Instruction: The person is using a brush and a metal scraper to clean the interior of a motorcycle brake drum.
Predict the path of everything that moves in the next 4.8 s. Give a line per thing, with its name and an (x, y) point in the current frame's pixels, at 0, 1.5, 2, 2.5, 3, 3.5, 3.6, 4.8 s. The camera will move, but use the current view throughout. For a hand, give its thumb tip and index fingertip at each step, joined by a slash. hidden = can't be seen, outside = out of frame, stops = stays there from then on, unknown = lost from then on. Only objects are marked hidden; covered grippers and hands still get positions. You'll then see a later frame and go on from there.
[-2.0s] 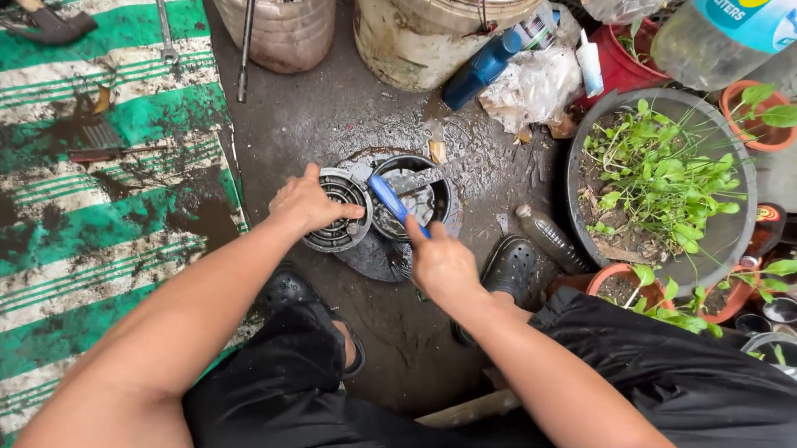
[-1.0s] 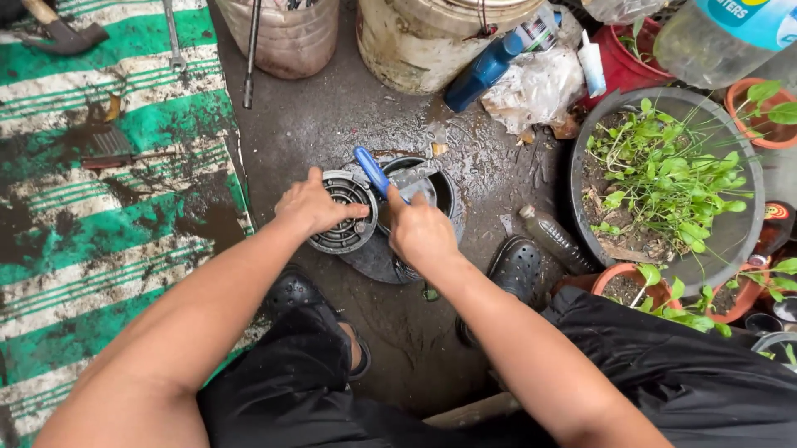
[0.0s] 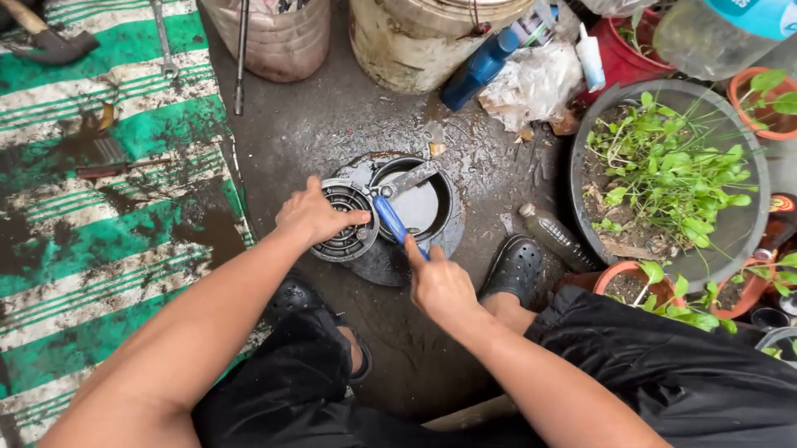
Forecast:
blue scrub brush: (398, 229) (361, 184) (422, 195) (394, 213) (379, 192) (378, 192) (397, 224) (403, 205)
left hand: (369, 216)/(319, 195) (371, 218)/(319, 198) (373, 216)/(323, 177) (376, 215)/(329, 182) (378, 220)/(329, 196) stops
right hand: (421, 270)/(409, 239) (389, 210)/(372, 188) (430, 214)/(433, 211) (416, 248)/(407, 222) (401, 218)/(389, 199) (395, 226)/(388, 198) (418, 262)/(411, 235) (435, 226)/(420, 215)

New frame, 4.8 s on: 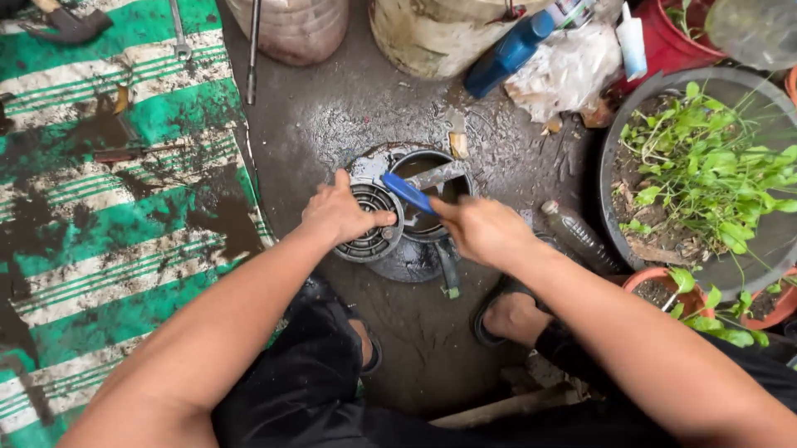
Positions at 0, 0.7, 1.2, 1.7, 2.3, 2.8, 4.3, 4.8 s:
blue scrub brush: (418, 199) (385, 184) (408, 203) (427, 200) (406, 187) (426, 212) (499, 202) (503, 158)
left hand: (393, 211)/(349, 190) (397, 220)/(344, 193) (390, 208)/(343, 188) (390, 197)/(334, 181) (396, 209)/(349, 177) (393, 205)/(346, 182) (398, 215)/(365, 185) (401, 213)/(367, 185)
right hand: (451, 222)/(436, 210) (409, 206)/(395, 189) (435, 235)/(419, 208) (435, 216)/(436, 218) (427, 217)/(415, 192) (454, 244)/(439, 216) (521, 234)/(513, 214) (510, 190)/(509, 173)

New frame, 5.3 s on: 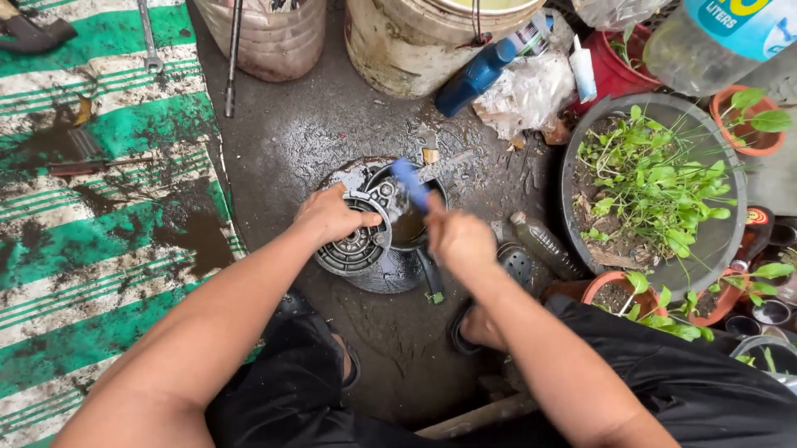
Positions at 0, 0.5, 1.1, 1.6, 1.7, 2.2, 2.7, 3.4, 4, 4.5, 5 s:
blue scrub brush: (416, 190) (418, 186) (455, 172) (429, 179) (405, 172) (440, 179) (489, 154) (500, 151) (476, 161) (526, 149) (400, 213)
left hand: (379, 218)/(346, 192) (373, 213)/(342, 186) (378, 206)/(347, 177) (377, 204)/(344, 176) (376, 203)/(344, 179) (376, 203)/(345, 180) (377, 202)/(343, 178) stops
right hand: (428, 224)/(428, 224) (446, 206)/(434, 189) (480, 191)/(468, 176) (454, 206)/(442, 189) (422, 201)/(409, 183) (461, 205)/(451, 188) (497, 183)/(495, 165) (501, 180)/(501, 170) (481, 188)/(484, 188) (526, 174)/(526, 164) (403, 237)/(411, 235)

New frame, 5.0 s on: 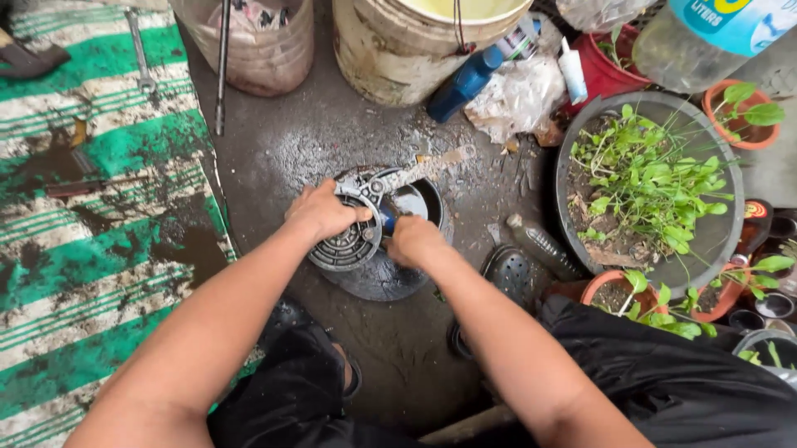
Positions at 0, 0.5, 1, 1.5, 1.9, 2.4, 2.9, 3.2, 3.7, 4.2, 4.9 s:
blue scrub brush: (389, 221) (404, 248) (404, 248) (404, 248) (404, 248) (395, 230) (437, 199) (392, 169) (397, 175) (398, 194) (404, 187)
right hand: (396, 243)/(404, 241) (390, 193)/(392, 197) (467, 159)/(459, 160) (386, 223)/(389, 225) (415, 191)/(415, 199) (390, 247)/(405, 228) (464, 246)/(457, 216) (410, 206)/(405, 181) (421, 213)/(415, 190) (423, 227)/(416, 208) (439, 211)/(424, 197)

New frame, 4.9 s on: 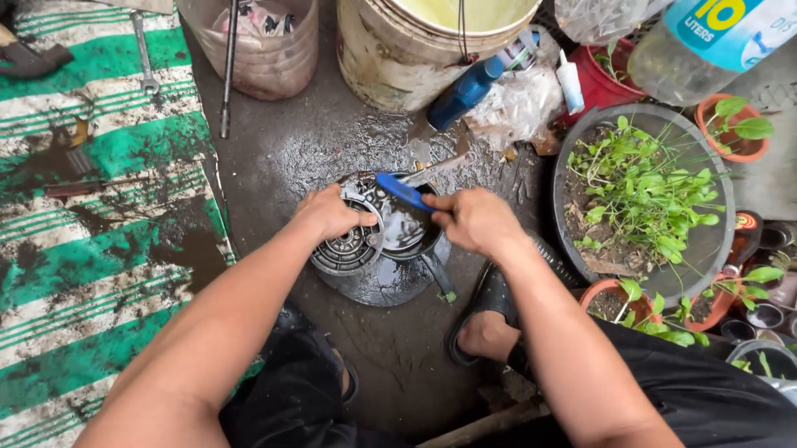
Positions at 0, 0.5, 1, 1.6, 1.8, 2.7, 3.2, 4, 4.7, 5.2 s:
blue scrub brush: (411, 195) (402, 196) (459, 168) (404, 202) (481, 154) (428, 185) (487, 150) (448, 173) (444, 167) (437, 176)
right hand: (441, 218)/(426, 204) (417, 226)/(411, 205) (464, 188)/(474, 198) (416, 238)/(413, 216) (483, 186)/(483, 168) (430, 221)/(444, 219) (485, 181)/(484, 168) (454, 204)/(451, 195) (447, 197)/(447, 191) (445, 204)/(456, 212)

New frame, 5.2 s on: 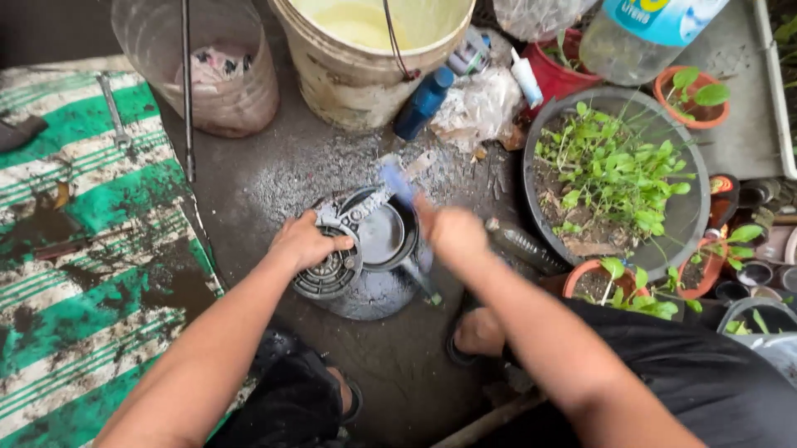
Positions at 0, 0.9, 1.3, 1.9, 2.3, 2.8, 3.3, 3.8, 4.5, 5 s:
blue scrub brush: (403, 189) (453, 173) (441, 161) (416, 191) (414, 239) (371, 266) (371, 266) (384, 250) (373, 209) hidden
round metal brake drum plate with lever arm: (325, 260) (325, 266) (326, 261) (324, 259) (323, 263) (308, 243) (315, 254) (303, 259) stops
left hand: (355, 238)/(316, 221) (354, 245)/(317, 228) (351, 237)/(317, 220) (354, 241)/(316, 221) (340, 224)/(309, 223) (334, 202)/(313, 223) (343, 231)/(326, 216) (337, 235)/(324, 225) stops
right hand: (417, 215)/(431, 221) (461, 203)/(462, 186) (453, 191)/(450, 180) (438, 221)/(440, 214) (436, 262)/(440, 258) (366, 219)/(362, 230) (382, 181)/(372, 193) (373, 243)/(378, 240) (380, 219)/(374, 232) (388, 231)/(382, 234)

